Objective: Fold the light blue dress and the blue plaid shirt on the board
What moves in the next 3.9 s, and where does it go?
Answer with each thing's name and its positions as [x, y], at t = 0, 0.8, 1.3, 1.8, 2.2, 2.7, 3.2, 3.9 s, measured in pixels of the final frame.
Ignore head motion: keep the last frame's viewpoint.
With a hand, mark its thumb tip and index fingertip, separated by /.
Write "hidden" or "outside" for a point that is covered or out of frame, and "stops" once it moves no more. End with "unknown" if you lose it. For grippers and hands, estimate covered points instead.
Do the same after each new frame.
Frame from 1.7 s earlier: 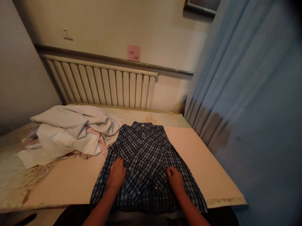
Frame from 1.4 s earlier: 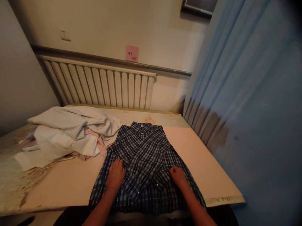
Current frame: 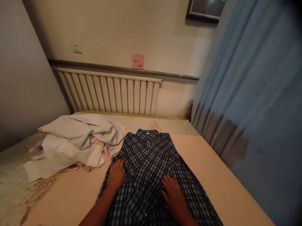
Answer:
blue plaid shirt: [149, 173] [149, 173] [149, 173] [149, 173] [149, 173] [149, 177] [149, 179] [141, 175]
left hand: [122, 168]/[123, 161] [118, 168]/[119, 158] [120, 174]/[121, 167] [120, 178]/[121, 170] stops
right hand: [163, 191]/[161, 181] [163, 189]/[161, 180] [163, 189]/[162, 180] [165, 190]/[162, 181] [183, 192]/[180, 181] [211, 208]/[207, 205] [208, 201]/[205, 203] [147, 221]/[143, 214]

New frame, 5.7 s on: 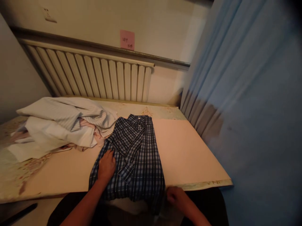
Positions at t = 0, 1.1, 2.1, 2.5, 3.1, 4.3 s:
left hand: [113, 157]/[114, 152] [140, 179]/[142, 175] [138, 182]/[139, 183] [138, 185]/[141, 184] [131, 190]/[135, 190] [99, 185]/[102, 182]
right hand: [170, 199]/[169, 203] [170, 163]/[166, 164] [164, 175]/[164, 178] [170, 174]/[168, 177] [153, 168]/[153, 157] [153, 167]/[153, 158]

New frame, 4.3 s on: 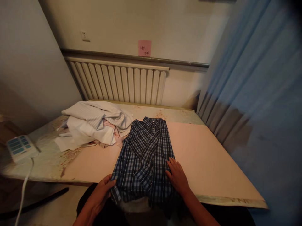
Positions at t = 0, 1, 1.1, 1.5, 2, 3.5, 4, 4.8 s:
blue plaid shirt: [145, 157] [153, 157] stops
left hand: [118, 179]/[121, 177] [154, 190]/[157, 177] [156, 196]/[159, 184] [143, 171]/[146, 167] [154, 174]/[156, 164] stops

